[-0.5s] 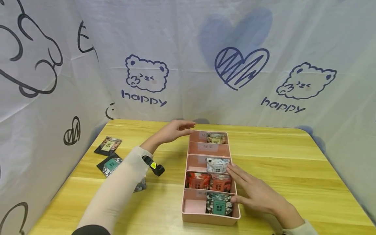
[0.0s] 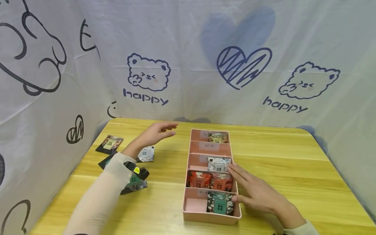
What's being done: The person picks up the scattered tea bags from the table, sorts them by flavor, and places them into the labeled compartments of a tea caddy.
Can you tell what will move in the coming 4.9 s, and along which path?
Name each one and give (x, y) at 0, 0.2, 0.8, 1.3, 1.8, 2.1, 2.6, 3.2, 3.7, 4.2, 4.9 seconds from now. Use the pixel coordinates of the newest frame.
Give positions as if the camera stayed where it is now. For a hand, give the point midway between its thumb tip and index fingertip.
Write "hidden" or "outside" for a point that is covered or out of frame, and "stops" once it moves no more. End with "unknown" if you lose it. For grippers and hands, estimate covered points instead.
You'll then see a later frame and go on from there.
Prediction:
white and black tea bag: (144, 154) (144, 154) (144, 154) (144, 154) (144, 154) (144, 154) (145, 154) (146, 154) (148, 155) (149, 153) (152, 149)
left hand: (176, 128) (169, 129) (158, 138) (154, 147) (153, 149) (154, 151) (155, 151) (156, 151) (157, 150) (159, 145) (159, 140)

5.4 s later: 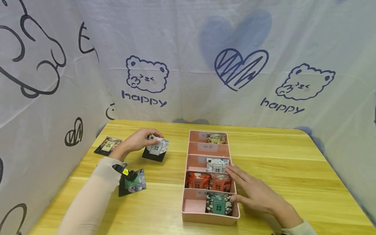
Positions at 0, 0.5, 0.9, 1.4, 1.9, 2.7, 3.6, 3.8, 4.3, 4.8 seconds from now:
white and black tea bag: (156, 149) (165, 144) (173, 144) (187, 145) (197, 148) (203, 156) (199, 161) (198, 163) stops
left hand: (162, 138) (169, 135) (177, 134) (189, 135) (198, 138) (204, 145) (200, 151) (199, 153) (199, 157) (198, 158)

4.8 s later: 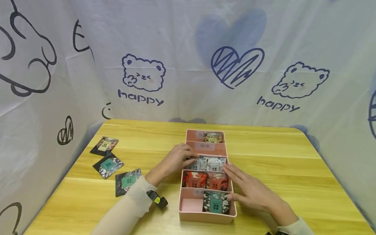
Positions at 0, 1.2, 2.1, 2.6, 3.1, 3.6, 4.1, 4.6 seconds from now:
left hand: (196, 157) (188, 154) (159, 153) (146, 160) (144, 171) (145, 175) (143, 176) (142, 176)

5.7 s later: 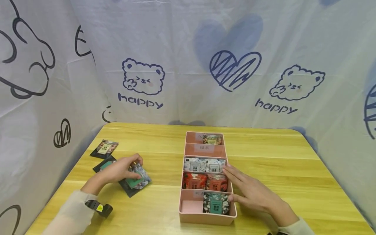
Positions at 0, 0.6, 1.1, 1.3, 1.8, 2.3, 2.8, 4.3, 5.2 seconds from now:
green and black tea bag: (135, 180) (143, 169) (152, 164) (156, 163) (165, 161) (177, 153) (185, 145) (203, 144) (205, 150)
left hand: (144, 169) (151, 158) (157, 153) (159, 152) (167, 149) (178, 142) (187, 134) (203, 135) (206, 143)

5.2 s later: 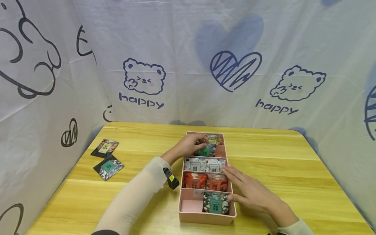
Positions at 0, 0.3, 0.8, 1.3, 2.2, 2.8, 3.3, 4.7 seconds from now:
left hand: (206, 143) (207, 144) (208, 146) (208, 147) (207, 148) (204, 145) (193, 143) (158, 147)

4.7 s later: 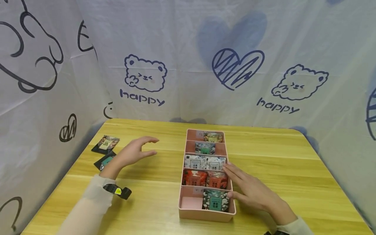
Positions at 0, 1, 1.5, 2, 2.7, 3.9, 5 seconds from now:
teal floral tea bag: (106, 161) (106, 161) (112, 163) (112, 163) (116, 165) (114, 164) (123, 158)
left hand: (158, 145) (126, 151) (124, 154) (123, 156) (126, 159) (126, 157) (129, 147)

